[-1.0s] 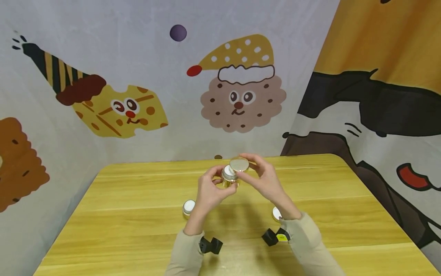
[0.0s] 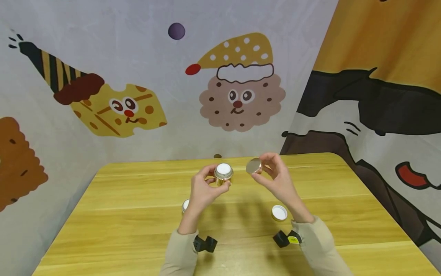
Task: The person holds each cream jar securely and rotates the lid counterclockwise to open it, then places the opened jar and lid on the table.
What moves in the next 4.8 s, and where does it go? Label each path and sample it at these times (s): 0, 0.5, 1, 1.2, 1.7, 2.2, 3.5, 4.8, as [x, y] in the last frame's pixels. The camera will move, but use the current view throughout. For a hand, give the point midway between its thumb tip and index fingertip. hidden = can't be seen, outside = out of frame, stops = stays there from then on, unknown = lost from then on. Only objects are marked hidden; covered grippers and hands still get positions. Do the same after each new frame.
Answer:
gold cream jar: [223, 174] [223, 174] [224, 175] [224, 175] [223, 174] [223, 175] [218, 180] [212, 194]
gold jar lid with white lining: [254, 166] [261, 168] [263, 169] [264, 171] [263, 177] [262, 184] [259, 203] [258, 204]
left hand: [226, 176] [226, 176] [227, 176] [226, 177] [225, 177] [226, 177] [222, 181] [214, 198]
right hand: [258, 168] [260, 169] [263, 170] [262, 172] [261, 178] [260, 185] [256, 205] [256, 206]

